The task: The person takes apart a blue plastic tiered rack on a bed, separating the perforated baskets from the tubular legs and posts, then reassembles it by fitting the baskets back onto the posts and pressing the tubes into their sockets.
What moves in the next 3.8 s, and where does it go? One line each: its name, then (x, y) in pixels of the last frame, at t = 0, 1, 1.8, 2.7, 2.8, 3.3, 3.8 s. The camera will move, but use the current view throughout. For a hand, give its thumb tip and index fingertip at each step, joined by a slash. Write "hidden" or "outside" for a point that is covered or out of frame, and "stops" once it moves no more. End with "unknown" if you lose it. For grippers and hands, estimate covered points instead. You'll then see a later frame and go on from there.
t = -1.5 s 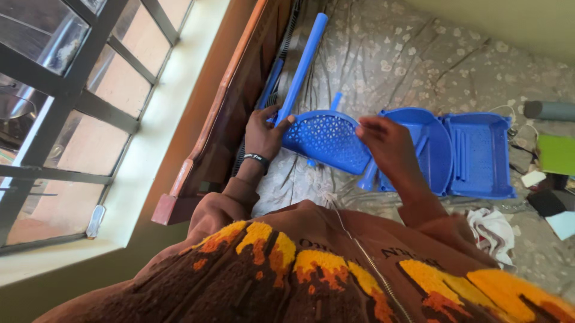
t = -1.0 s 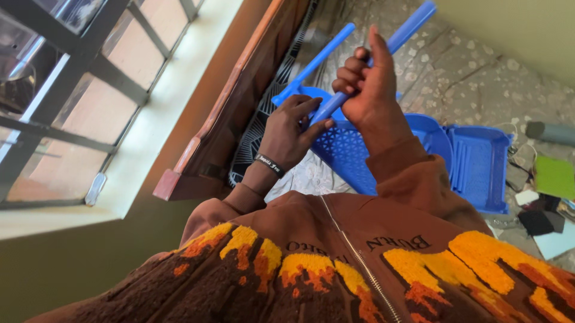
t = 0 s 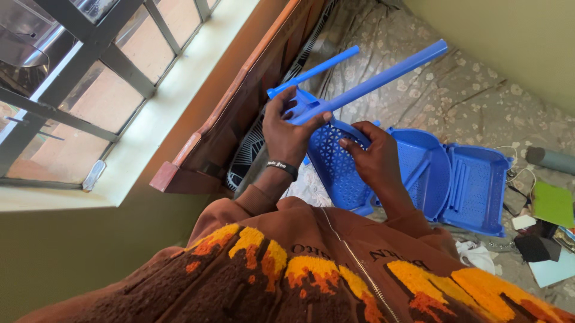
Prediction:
blue perforated basket with legs: (334, 157) (321, 129) (318, 130) (322, 143) (318, 139) (314, 142) (314, 148)
blue plastic tube: (382, 79) (394, 97) (384, 134) (392, 128) (384, 143) (383, 148) (384, 141)
blue plastic tube: (323, 67) (357, 49) (385, 65) (380, 80) (380, 82) (376, 90) (379, 95)
left hand: (327, 114)/(299, 91) (309, 83)/(306, 81) (305, 90)/(303, 93) (302, 96)/(302, 99) (306, 101)/(304, 102) (306, 102)/(305, 104) (297, 101)/(299, 104)
right hand: (341, 141)/(348, 131) (382, 95)/(391, 86) (347, 127)/(344, 140) (341, 135)/(348, 121) (344, 134)/(344, 141) (331, 142)/(333, 138) (328, 140)/(334, 125)

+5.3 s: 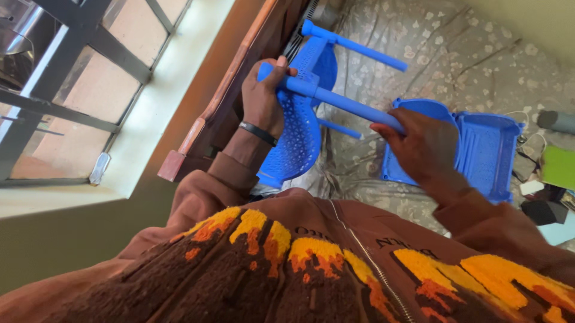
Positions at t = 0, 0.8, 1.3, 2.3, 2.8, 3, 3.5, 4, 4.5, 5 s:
blue perforated basket with legs: (301, 112) (308, 116) (308, 121) (310, 122) (309, 122) (308, 118) (308, 114) (315, 111) (325, 116) (325, 114)
blue plastic tube: (373, 114) (374, 147) (375, 132) (387, 113) (388, 107) (362, 116) (401, 101) (408, 168) (403, 165) (406, 139)
blue plastic tube: (370, 53) (395, 67) (384, 62) (371, 51) (365, 55) (365, 54) (367, 46) (364, 39) (356, 44) (336, 45)
left hand: (283, 64)/(282, 67) (292, 76)/(291, 78) (290, 76)/(290, 80) (291, 75)/(289, 79) (290, 75)/(289, 79) (286, 73)/(286, 77) (271, 75)/(273, 78) (263, 78)/(264, 85) (264, 78)/(272, 83) (262, 74)/(270, 79)
right hand: (374, 132)/(392, 125) (334, 116)/(328, 136) (326, 117)/(327, 125) (327, 112)/(330, 104) (339, 116)/(343, 84) (345, 116)/(355, 74) (433, 96)/(444, 84) (407, 179)/(406, 184) (394, 178)/(399, 186) (365, 149)/(356, 152)

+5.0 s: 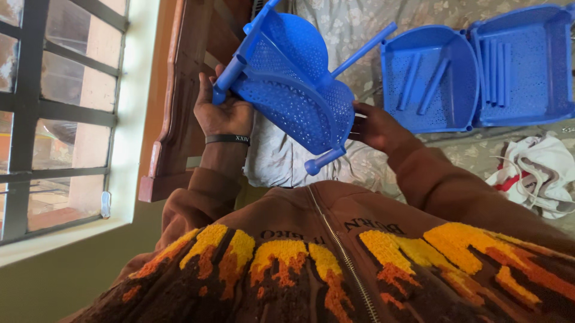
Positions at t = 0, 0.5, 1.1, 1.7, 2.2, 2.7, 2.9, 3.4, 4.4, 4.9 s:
blue perforated basket with legs: (292, 85) (298, 79) (299, 101) (284, 123) (266, 133) (262, 133) (259, 124) (255, 123) (265, 128) (271, 133)
blue plastic tube: (271, 4) outside (228, 9) (357, 48) (327, 60) (288, 35) (284, 25) (281, 15) (288, 11) (289, 21)
left hand: (199, 75)/(211, 77) (219, 86)/(223, 81) (246, 80)/(249, 73) (280, 103)/(237, 68) (261, 90)/(258, 59) (250, 99)/(237, 85) (250, 101)/(236, 88) (255, 114)/(238, 91) (257, 124)/(245, 99) (261, 120)/(247, 107)
right hand: (356, 104)/(349, 110) (355, 104)/(350, 95) (363, 113)/(357, 98) (275, 91)/(271, 75) (267, 107)/(262, 96) (286, 50)/(283, 54) (281, 41)/(271, 38) (253, 16)/(280, 41) (254, 13)/(286, 44) (262, 30)/(276, 48)

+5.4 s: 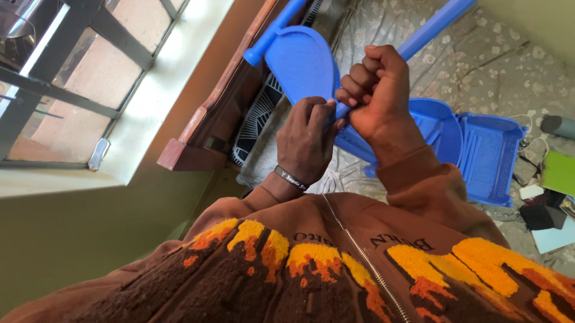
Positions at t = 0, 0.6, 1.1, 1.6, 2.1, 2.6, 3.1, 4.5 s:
blue perforated basket with legs: (334, 112) (346, 141) (342, 143) (336, 127) (340, 136) (345, 148) (339, 149) (335, 149)
blue plastic tube: (409, 49) (415, 64) (399, 67) (406, 67) (395, 47) (399, 50) (389, 52) (388, 57)
left hand: (341, 121)/(332, 107) (344, 128)/(336, 115) (342, 124)/(334, 112) (350, 126)/(329, 119) (347, 117)/(323, 116) (343, 118)/(319, 119) (336, 118)/(311, 119) (335, 119)/(308, 123)
right hand: (373, 45)/(387, 76) (396, 48)/(389, 72) (385, 60)/(376, 71) (387, 56)/(382, 78) (380, 48)/(369, 65) (352, 86)/(352, 85) (341, 94)/(342, 95) (343, 99)/(344, 92)

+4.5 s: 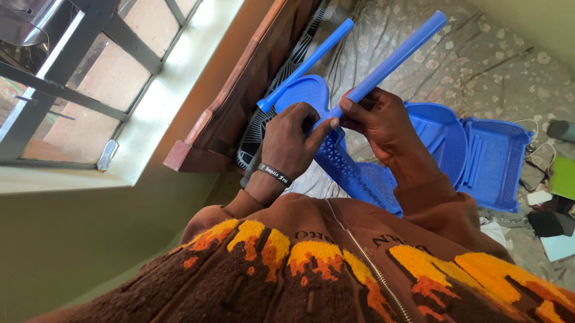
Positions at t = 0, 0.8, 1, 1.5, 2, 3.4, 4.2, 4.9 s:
blue plastic tube: (391, 63) (394, 69) (393, 69) (401, 66) (398, 67) (397, 66) (395, 75) (393, 76)

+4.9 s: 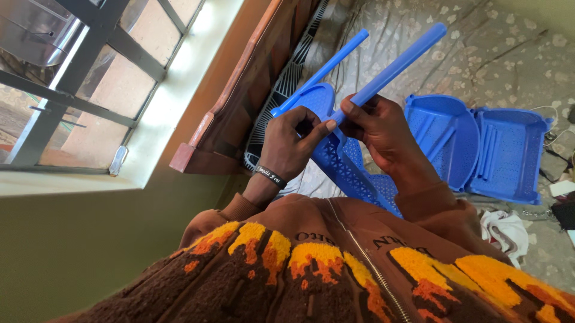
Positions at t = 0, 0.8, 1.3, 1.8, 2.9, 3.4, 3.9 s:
blue perforated basket with legs: (338, 154) (338, 154) (337, 151) (330, 127) (332, 149) (333, 149) (337, 154)
blue plastic tube: (392, 72) (396, 82) (395, 102) (381, 100) (395, 86) (400, 78) (393, 69)
left hand: (333, 124)/(315, 131) (332, 124)/(314, 131) (315, 107)/(308, 121) (288, 98)/(294, 112) (313, 110)/(307, 122) (314, 109)/(307, 121) (318, 103)/(310, 116)
right hand: (348, 104)/(345, 101) (355, 103)/(348, 96) (359, 111)/(347, 107) (363, 105)/(348, 105) (355, 113)/(344, 113) (344, 109)/(339, 112) (347, 104)/(346, 105)

